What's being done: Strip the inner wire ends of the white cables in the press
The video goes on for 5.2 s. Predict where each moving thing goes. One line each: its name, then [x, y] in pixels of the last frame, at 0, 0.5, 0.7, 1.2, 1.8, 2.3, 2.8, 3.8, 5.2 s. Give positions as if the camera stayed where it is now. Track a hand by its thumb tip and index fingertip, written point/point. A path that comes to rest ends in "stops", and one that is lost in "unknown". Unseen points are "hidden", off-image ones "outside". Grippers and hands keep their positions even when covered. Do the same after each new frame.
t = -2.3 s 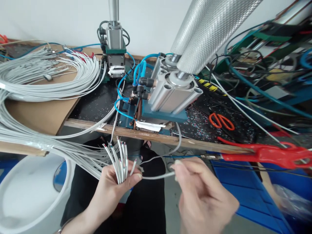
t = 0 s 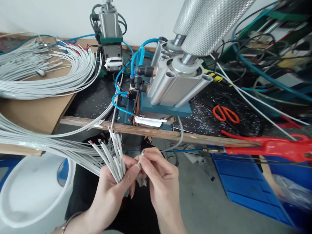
bundle of white cables: [115, 165] [125, 168] [124, 167] [130, 191] [119, 164] [120, 163] [123, 168] [105, 133] [111, 129]
single white cable: [139, 161] [148, 163] [147, 168] [155, 175] [142, 160] [144, 160] [147, 165] [148, 149] [150, 142]
left hand: [138, 163]/[139, 175] [143, 166]/[143, 176] [143, 168]/[146, 182] [151, 190]/[140, 199] [139, 163]/[139, 176] [141, 162]/[143, 175] [141, 166]/[144, 182] [128, 142]/[128, 152] [125, 150]/[131, 147]
right hand: [142, 157]/[139, 160] [150, 148]/[152, 153] [147, 160]/[153, 164] [148, 180]/[160, 181] [146, 155]/[142, 156] [145, 156]/[140, 161] [146, 155]/[149, 169] [150, 132]/[150, 140] [152, 124]/[150, 132]

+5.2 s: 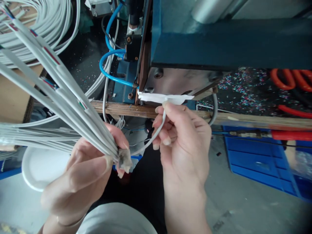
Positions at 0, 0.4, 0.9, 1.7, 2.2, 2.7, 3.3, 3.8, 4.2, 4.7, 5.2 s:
bundle of white cables: [80, 117] [85, 120] [100, 124] [124, 142] [127, 145] [130, 150] [122, 163] [125, 166] [115, 155] [126, 155] [122, 150]
single white cable: [158, 130] [159, 134] [153, 152] hidden hidden hidden hidden hidden hidden hidden hidden
left hand: [110, 157]/[124, 147] [103, 155]/[120, 148] [118, 156]/[121, 151] [131, 160]/[133, 165] [134, 163]/[134, 169] [133, 169]/[134, 175] [140, 182]/[134, 190] [143, 186]/[135, 195] [135, 177]/[135, 176] [138, 179]/[139, 177] [136, 168]/[142, 172]
right hand: [164, 101]/[159, 114] [163, 108]/[161, 121] [153, 144]/[152, 150] [154, 160]/[154, 159] [153, 159]/[152, 166] [153, 161]/[156, 165] [211, 135]/[216, 159] [160, 167]/[164, 186] [229, 160]/[225, 173] [144, 156]/[145, 166] [137, 163]/[137, 172]

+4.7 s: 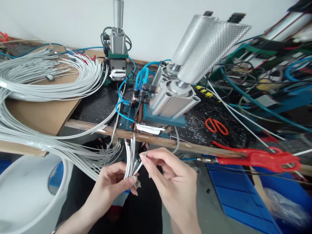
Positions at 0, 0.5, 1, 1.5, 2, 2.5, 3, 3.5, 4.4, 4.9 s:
bundle of white cables: [130, 162] [129, 157] [131, 159] [125, 164] [124, 160] [123, 156] [114, 139] [116, 138] stops
single white cable: [139, 167] [137, 167] [140, 171] [138, 177] [138, 168] [140, 161] [149, 153] [148, 149] stops
left hand: [138, 176]/[138, 179] [137, 167]/[140, 172] [138, 171]/[138, 176] [138, 177]/[136, 188] [138, 168]/[136, 179] [137, 168]/[137, 178] [130, 151]/[132, 158] [136, 153]/[134, 160] stops
right hand: [143, 157]/[144, 160] [138, 163]/[138, 169] [141, 164]/[142, 172] [139, 168]/[147, 185] [142, 163]/[140, 169] [151, 152]/[142, 153] [151, 139]/[150, 150] [150, 136]/[150, 147] [150, 132]/[151, 147] [151, 133]/[152, 147]

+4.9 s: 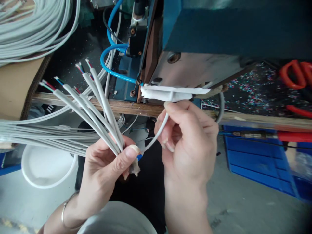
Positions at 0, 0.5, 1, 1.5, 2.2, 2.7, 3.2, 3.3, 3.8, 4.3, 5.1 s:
bundle of white cables: [100, 120] [99, 121] [112, 125] [114, 133] [127, 158] [129, 162] [127, 157] [129, 160] [133, 163] [130, 166] [129, 173]
single white cable: [160, 131] [160, 132] [155, 143] [157, 158] hidden hidden hidden hidden hidden hidden hidden
left hand: [137, 145]/[135, 153] [137, 146]/[135, 154] [120, 148]/[132, 143] [123, 153]/[125, 158] [129, 182]/[134, 187] [135, 192]/[141, 196] [135, 180]/[141, 185] [137, 182]/[143, 187] [139, 183]/[147, 194] [137, 189]/[149, 191] [141, 192]/[137, 196]
right hand: [166, 101]/[167, 129] [167, 101]/[166, 127] [158, 128]/[154, 143] [157, 152]/[152, 165] [143, 169]/[148, 178] [149, 186]/[154, 191] [168, 165]/[166, 167] [151, 166]/[156, 179] [225, 153]/[223, 159] [148, 173]/[156, 187] [150, 187]/[154, 190]

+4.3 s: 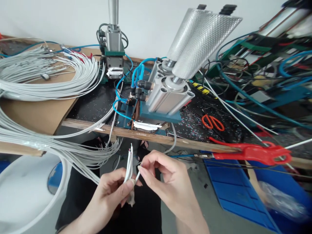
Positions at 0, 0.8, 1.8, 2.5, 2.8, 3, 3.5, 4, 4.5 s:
bundle of white cables: [129, 168] [128, 173] [129, 167] [122, 177] [121, 175] [123, 174] [127, 162] [127, 170] [130, 173]
left hand: [134, 179]/[140, 187] [136, 181]/[132, 191] [132, 179]/[139, 183] [137, 184]/[135, 192] [136, 180]/[134, 189] [136, 180]/[135, 191] [129, 173]/[129, 173] [129, 179]/[133, 184] [134, 183]/[135, 196]
right hand: [140, 166]/[144, 173] [141, 173]/[143, 176] [142, 168]/[143, 170] [160, 157]/[165, 169] [163, 156]/[156, 162] [138, 174]/[138, 178] [145, 163]/[149, 184] [136, 166]/[138, 169] [159, 161]/[162, 173]

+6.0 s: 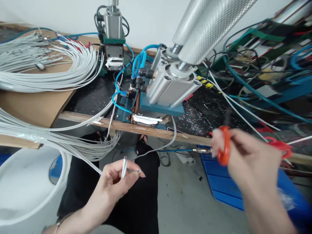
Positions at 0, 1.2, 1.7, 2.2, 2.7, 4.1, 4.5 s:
bundle of white cables: [124, 170] [125, 163] [128, 176] [129, 175] [132, 167] [136, 185] [137, 182]
orange-handled scissors: [224, 142] [198, 185] [164, 183] [200, 175] [203, 190] [165, 190] [186, 179]
left hand: [138, 170]/[142, 180] [137, 168]/[142, 176] [139, 181]/[138, 192] [138, 178]/[143, 191] [132, 167]/[136, 175] [141, 182]/[135, 194] [139, 178]/[140, 188]
right hand: [208, 138]/[213, 145] [170, 167]/[179, 185] [138, 175]/[137, 170] [170, 159]/[175, 179] [170, 167]/[170, 176] [138, 177]/[142, 182] [162, 161]/[166, 187]

